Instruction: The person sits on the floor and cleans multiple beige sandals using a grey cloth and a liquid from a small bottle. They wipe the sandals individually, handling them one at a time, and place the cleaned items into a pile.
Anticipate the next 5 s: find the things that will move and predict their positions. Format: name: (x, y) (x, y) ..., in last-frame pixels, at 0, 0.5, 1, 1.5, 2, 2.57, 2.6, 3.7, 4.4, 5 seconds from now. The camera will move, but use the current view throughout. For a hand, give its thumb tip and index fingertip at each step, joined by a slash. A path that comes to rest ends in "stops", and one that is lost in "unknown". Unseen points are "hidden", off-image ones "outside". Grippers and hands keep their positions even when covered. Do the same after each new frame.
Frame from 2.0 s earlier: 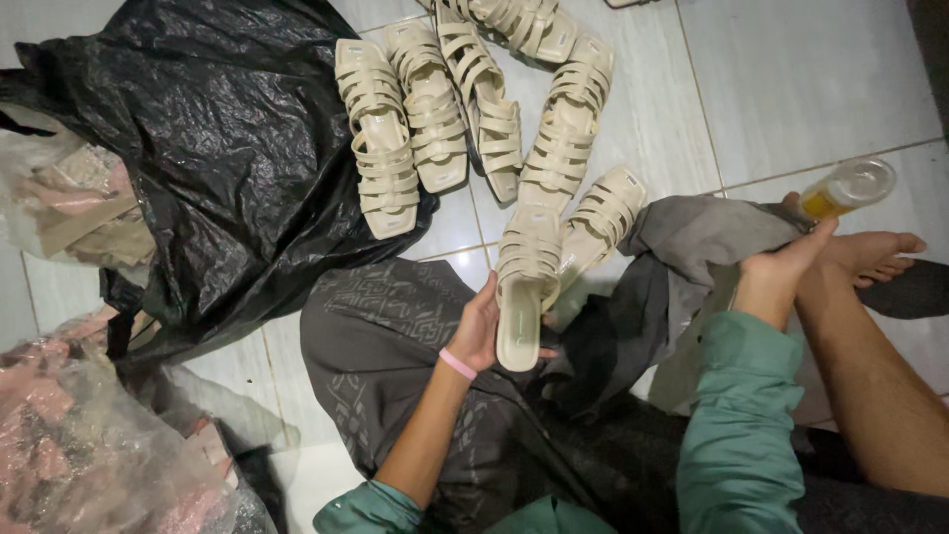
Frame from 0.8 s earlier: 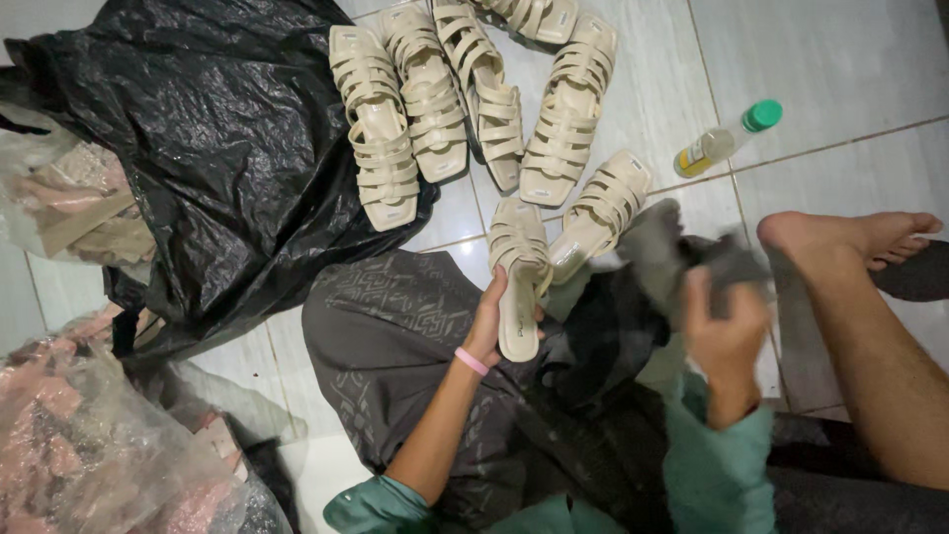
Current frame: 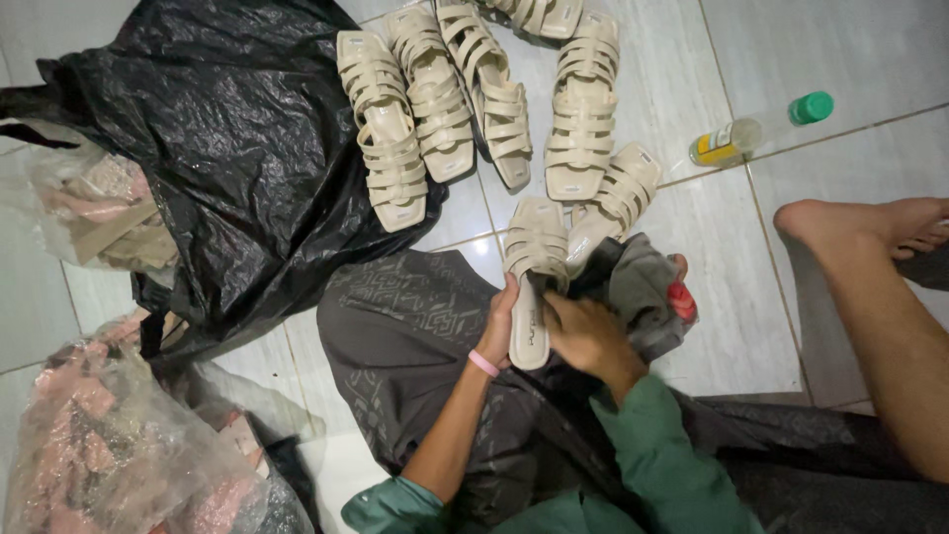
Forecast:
grey cloth: (635, 294) (632, 297) (628, 300) (627, 299) (629, 296) (627, 294) (628, 294) (628, 295) (630, 292) (680, 331)
beige strappy sandal: (532, 282) (528, 280) (532, 281) (529, 283) (528, 280) (532, 280) (532, 280) (529, 275) (543, 283) (583, 323)
left hand: (509, 273)/(541, 285) (501, 273)/(534, 285) (510, 278)/(538, 285) (505, 268)/(539, 281) (501, 267)/(542, 281) (502, 266)/(544, 283) (502, 266)/(545, 287) (493, 268)/(541, 292) (514, 272)/(553, 297) (573, 290)/(573, 320)
right hand: (544, 311)/(548, 311) (543, 314)/(542, 308) (549, 290)/(552, 294) (546, 323)/(544, 314) (544, 321)/(543, 302) (549, 310)/(546, 299) (550, 307)/(547, 297) (560, 332)/(558, 324) (555, 308)/(557, 295) (668, 319)/(676, 277)

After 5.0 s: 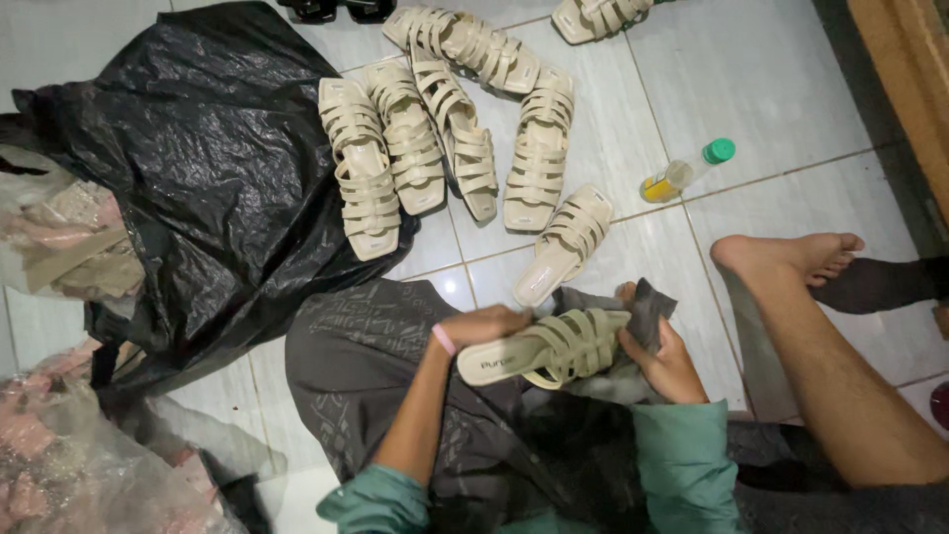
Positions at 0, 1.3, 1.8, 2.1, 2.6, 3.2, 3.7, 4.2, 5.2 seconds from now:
small clear bottle with yellow label: (667, 181) (667, 181) (667, 181) (667, 181) (667, 181) (667, 181) (667, 181) (786, 221) (656, 202)
grey cloth: (630, 349) (576, 347) (559, 338) (595, 319) (640, 249) (638, 234) (623, 285) (714, 265) (658, 258)
beige strappy sandal: (546, 350) (525, 276) (489, 264) (393, 198) (393, 162) (405, 182) stops
beige strappy sandal: (565, 245) (436, 220) (449, 203) (360, 136) (355, 105) (374, 120) stops
beige strappy sandal: (590, 18) (590, 18) (590, 18) (590, 18) (590, 18) outside (665, 61) (601, 236) (515, 309)
beige strappy sandal: hidden outside outside outside outside outside outside (675, 20) (675, 20)
left hand: (533, 313)/(535, 343) (458, 280)/(445, 251) (482, 262)/(466, 234) (383, 179)/(367, 168) (408, 131)/(372, 94) (634, 26)/outside (675, 64)/(642, 33) (561, 257)/(570, 203) (502, 307)/(503, 275)
right hand: (619, 337)/(625, 299) (581, 334)/(602, 320) (576, 348)/(570, 322) (668, 279)/(683, 281) (712, 187)/(727, 192) (757, 185)/(779, 189) (873, 276)/(863, 289) (882, 253)/(855, 220) (694, 189)/(727, 191)

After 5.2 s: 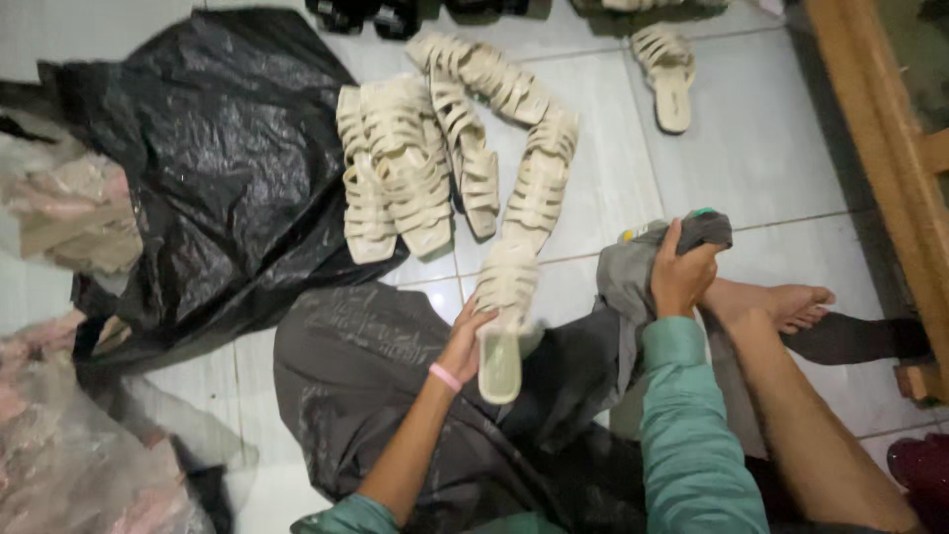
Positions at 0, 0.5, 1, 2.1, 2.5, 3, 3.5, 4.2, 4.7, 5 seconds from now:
grey cloth: (641, 282) (616, 301) (600, 333) (598, 346) (597, 347) (598, 346) (607, 339) (645, 352) (635, 348) (610, 345)
beige strappy sandal: (504, 319) (499, 306) (508, 312) (509, 312) (509, 312) (509, 308) (498, 286) (491, 269) stops
beige strappy sandal: (666, 74) (666, 74) (666, 74) (666, 74) (666, 74) (666, 74) (666, 74) (680, 49) (633, 130) (548, 295)
left hand: (494, 314)/(496, 285) (489, 300)/(497, 280) (501, 302)/(507, 286) (498, 305)/(498, 287) (498, 304)/(502, 287) (495, 297)/(512, 292) (492, 288)/(487, 275) (711, 103)/(654, 66) (631, 183)/(601, 150) (549, 364)/(518, 304)
right hand: (677, 222)/(705, 227) (575, 339)/(594, 352) (525, 347)/(524, 339) (519, 329)/(521, 323) (519, 327)/(523, 322) (536, 366)/(539, 364) (574, 351)/(567, 345) (734, 355)/(732, 364) (665, 349)/(674, 353) (581, 362)/(599, 371)

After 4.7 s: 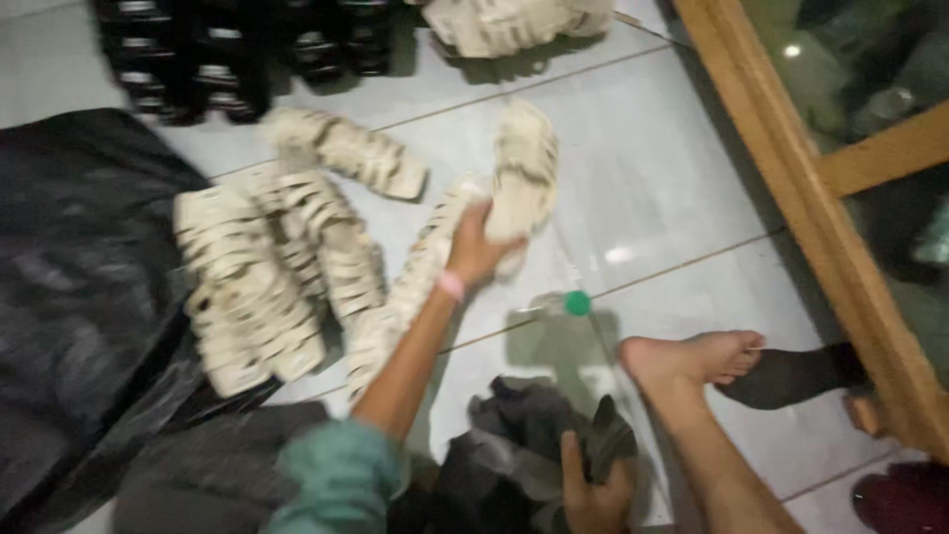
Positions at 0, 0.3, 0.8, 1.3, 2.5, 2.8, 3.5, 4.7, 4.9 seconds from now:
grey cloth: (541, 438) (515, 439) (506, 434) (507, 429) (520, 414) (521, 414) (495, 401) (462, 223) (462, 159)
beige strappy sandal: (520, 178) (425, 405) (429, 411) (428, 406) (429, 402) (428, 402) (436, 404) hidden hidden
left hand: (526, 238)/(492, 200) (443, 476)/(401, 412) (420, 502)/(408, 450) (416, 510)/(409, 460) (425, 501)/(407, 460) (428, 500)/(408, 459) (383, 378)/(385, 358) (405, 140)/(375, 89) outside
right hand: (573, 438)/(584, 438) (479, 470)/(503, 472) (428, 483)/(435, 465) (431, 468)/(435, 454) (451, 442)/(450, 424) (449, 426)/(442, 412) (448, 397)/(485, 339) (484, 144)/(494, 153) (506, 47)/(518, 60)

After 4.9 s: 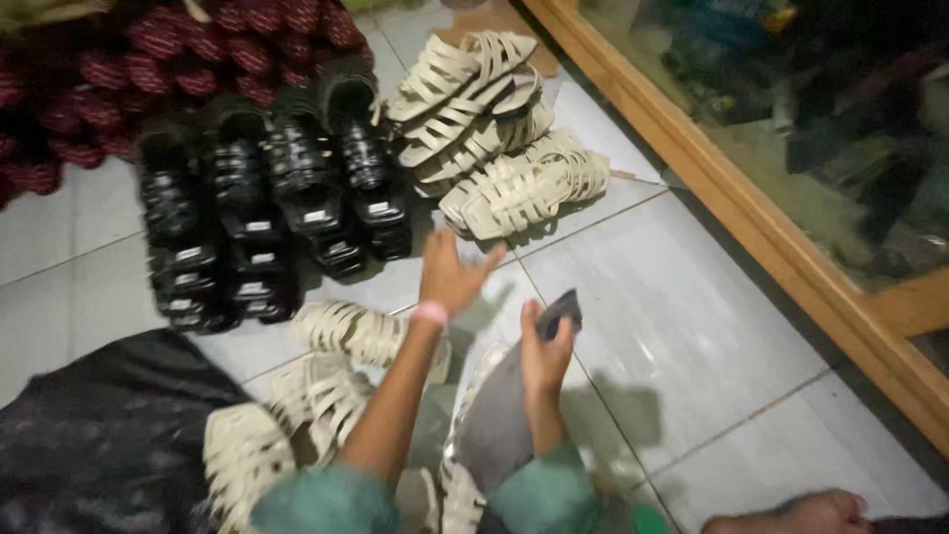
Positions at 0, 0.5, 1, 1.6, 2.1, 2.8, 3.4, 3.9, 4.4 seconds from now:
grey cloth: (501, 408) (513, 328) (522, 342) (582, 438) outside stops
beige strappy sandal: (497, 185) (510, 219) (506, 247) (561, 454) (528, 330) (540, 221) (579, 234) (627, 243) (627, 348)
pair of beige strappy sandals: (537, 193) (567, 212) (580, 223) outside outside (801, 486) (795, 465) (792, 466) (761, 468)
beige strappy sandal: hidden hidden (518, 216) (518, 216) (518, 216) (518, 216) (680, 189) (703, 221) (723, 330)
left hand: (503, 252)/(459, 221) (510, 240)/(471, 236) (495, 288)/(468, 272) (475, 454)/(473, 428) (451, 370)/(443, 362) (511, 247)/(483, 224) (573, 245)/(525, 220) (616, 263)/(576, 238) (571, 365)/(566, 324)
right hand: (529, 305)/(540, 306) (539, 250)/(576, 272) (536, 301)/(582, 294) (661, 511)/(702, 463) (767, 484)/(798, 472) (783, 504)/(815, 512) (793, 485)/(810, 493) (784, 476)/(798, 478) (759, 491)/(766, 479)

